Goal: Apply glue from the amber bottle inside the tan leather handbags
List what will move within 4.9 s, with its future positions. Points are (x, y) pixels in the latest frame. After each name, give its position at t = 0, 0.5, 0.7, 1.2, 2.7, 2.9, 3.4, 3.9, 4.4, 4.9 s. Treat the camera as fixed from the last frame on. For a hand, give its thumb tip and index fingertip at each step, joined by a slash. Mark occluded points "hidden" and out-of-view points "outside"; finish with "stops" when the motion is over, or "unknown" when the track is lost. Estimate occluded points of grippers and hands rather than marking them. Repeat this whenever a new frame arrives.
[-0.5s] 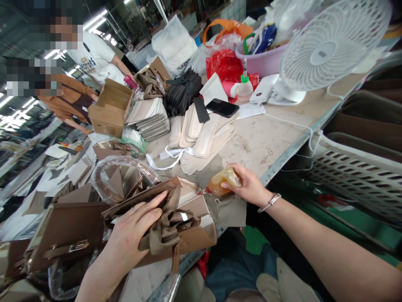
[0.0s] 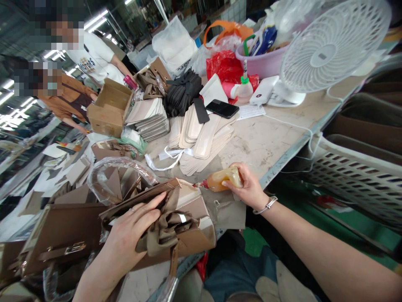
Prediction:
amber glue bottle: (222, 180) (221, 179) (220, 181) (220, 190) (218, 180) (221, 181) stops
left hand: (157, 226)/(162, 219) (157, 222)/(160, 217) (157, 224)/(161, 217) (156, 223)/(160, 215) (157, 223)/(159, 215) (156, 228)/(160, 220) (156, 229)/(161, 223) (156, 232)/(162, 224) (157, 234)/(162, 225) (157, 237)/(162, 228)
right hand: (223, 181)/(229, 171) (220, 181)/(224, 171) (221, 183)/(224, 175) (223, 188)/(220, 185) (217, 183)/(220, 173) (219, 183)/(221, 172) (222, 184)/(223, 172) stops

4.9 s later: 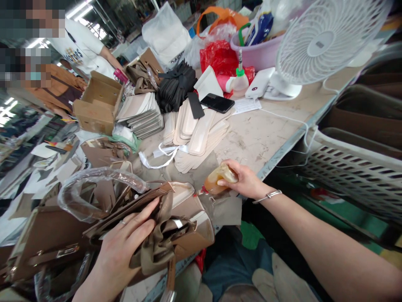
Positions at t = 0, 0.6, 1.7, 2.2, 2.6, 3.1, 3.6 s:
amber glue bottle: (219, 179) (220, 178) (223, 182) (227, 192) (229, 192) (230, 193) (230, 189)
left hand: (151, 237)/(156, 228) (150, 236)/(156, 230) (151, 238)/(155, 233) (153, 230)/(157, 224) (152, 228)/(157, 223) (152, 231)/(158, 225) (152, 235)/(158, 229)
right hand: (219, 183)/(220, 170) (219, 180)/(221, 167) (222, 185)/(220, 171) (228, 200)/(226, 184) (230, 201)/(228, 186) (230, 199)/(230, 185) (229, 197)/(230, 182)

